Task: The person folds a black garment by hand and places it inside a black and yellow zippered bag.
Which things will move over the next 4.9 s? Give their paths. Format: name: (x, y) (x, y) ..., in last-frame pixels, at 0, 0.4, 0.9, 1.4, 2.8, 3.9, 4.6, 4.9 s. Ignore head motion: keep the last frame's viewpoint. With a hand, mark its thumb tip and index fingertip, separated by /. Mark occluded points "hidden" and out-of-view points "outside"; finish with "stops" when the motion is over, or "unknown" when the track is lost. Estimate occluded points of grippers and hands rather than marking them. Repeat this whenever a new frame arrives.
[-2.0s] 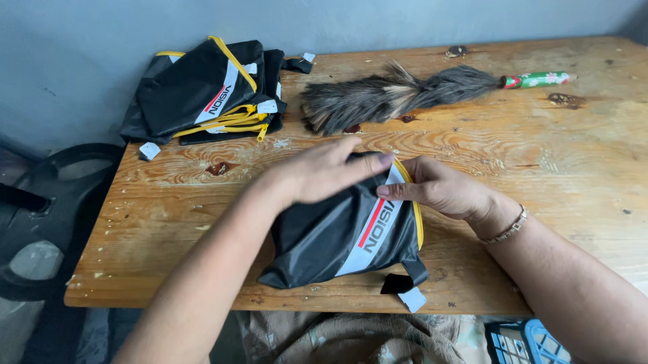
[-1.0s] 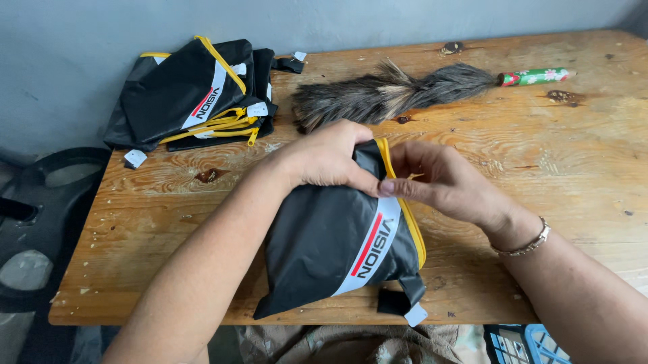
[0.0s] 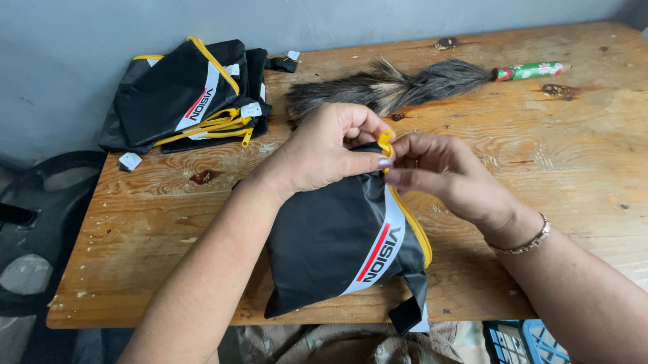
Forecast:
black zippered bag with yellow trim: (337, 235) (340, 235) (338, 236) (341, 235) (343, 228) (326, 193) (307, 188) (308, 183)
left hand: (389, 162)/(394, 137) (392, 168)/(395, 120) (401, 173)/(394, 155) (402, 173)/(400, 144) (404, 160)/(399, 147) (325, 90)/(326, 96) (407, 194)/(383, 152) (377, 193)/(380, 151)
right hand: (385, 177)/(381, 169) (406, 153)/(402, 147) (413, 145)/(405, 148) (409, 144)/(408, 146) (426, 163)/(427, 156) (401, 186)/(411, 175) (399, 191)/(390, 183) (403, 191)/(396, 185)

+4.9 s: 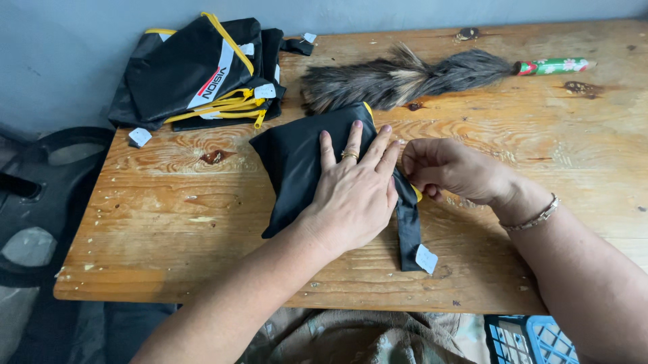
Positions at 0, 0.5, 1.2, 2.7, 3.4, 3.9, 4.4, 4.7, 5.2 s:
black zippered bag with yellow trim: (322, 170) (317, 175) (303, 178) (310, 176) (393, 212) (386, 219) (385, 217) (382, 220) (381, 221)
left hand: (392, 182)/(397, 140) (382, 211)/(383, 154) (356, 198)/(361, 168) (295, 168)/(287, 133) (389, 171)/(377, 125) (386, 181)/(380, 138) (383, 181)/(373, 142) stops
right hand: (417, 183)/(411, 176) (400, 185)/(391, 183) (389, 207)/(382, 207) (386, 185)/(382, 171) (394, 171)/(394, 114) (374, 197)/(378, 133) (371, 194)/(372, 132) (376, 194)/(379, 126) (368, 206)/(372, 134)

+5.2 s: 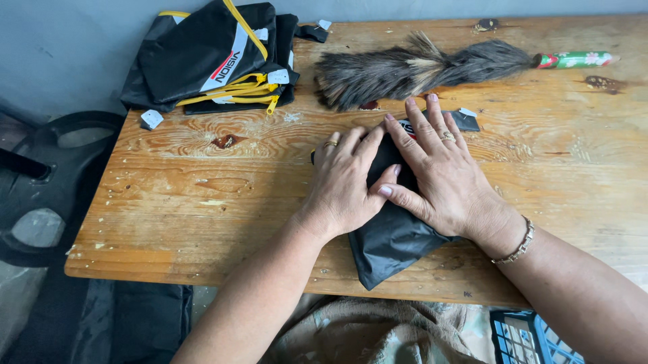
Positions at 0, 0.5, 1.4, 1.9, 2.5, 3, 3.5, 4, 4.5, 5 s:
black zippered bag with yellow trim: (393, 207) (392, 208) (392, 208) (403, 193) (412, 180) (387, 135) (404, 130) (399, 147) (404, 160) (406, 153)
left hand: (397, 169)/(386, 123) (396, 170)/(385, 125) (395, 169)/(384, 127) (385, 148)/(368, 121) (364, 136)/(331, 124) (358, 149)/(342, 97) (380, 153)/(368, 112) (374, 149)/(373, 123) (373, 141)/(374, 145) (373, 137)/(372, 132)
right hand: (380, 191)/(387, 119) (377, 191)/(385, 120) (377, 189)/(385, 121) (398, 147)/(434, 118) (392, 140)/(426, 120) (404, 160)/(448, 104) (430, 137)/(453, 83) (433, 144)/(445, 115) (443, 134)/(455, 131) (452, 121)/(460, 129)

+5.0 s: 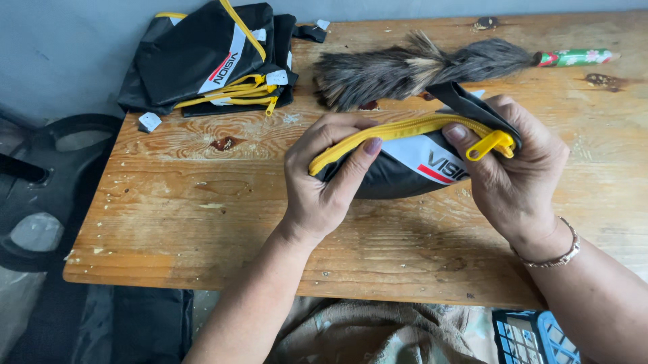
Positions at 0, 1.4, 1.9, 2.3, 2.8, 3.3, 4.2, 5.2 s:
black zippered bag with yellow trim: (407, 157) (390, 140) (412, 131) (394, 136) (414, 121) (384, 143) (364, 138) (378, 149)
left hand: (373, 142)/(372, 137) (354, 124)/(353, 139) (402, 161)/(392, 128) (383, 142)/(370, 124) (377, 129)/(362, 103) (319, 104)/(343, 92) (300, 108)/(336, 98) (345, 121)/(345, 121)
right hand: (453, 124)/(460, 132) (417, 156)/(440, 113) (449, 111)/(452, 111) (442, 129)/(417, 92) (427, 140)/(440, 86) (389, 195)/(393, 162) (393, 178)/(378, 135) (373, 184)/(377, 123)

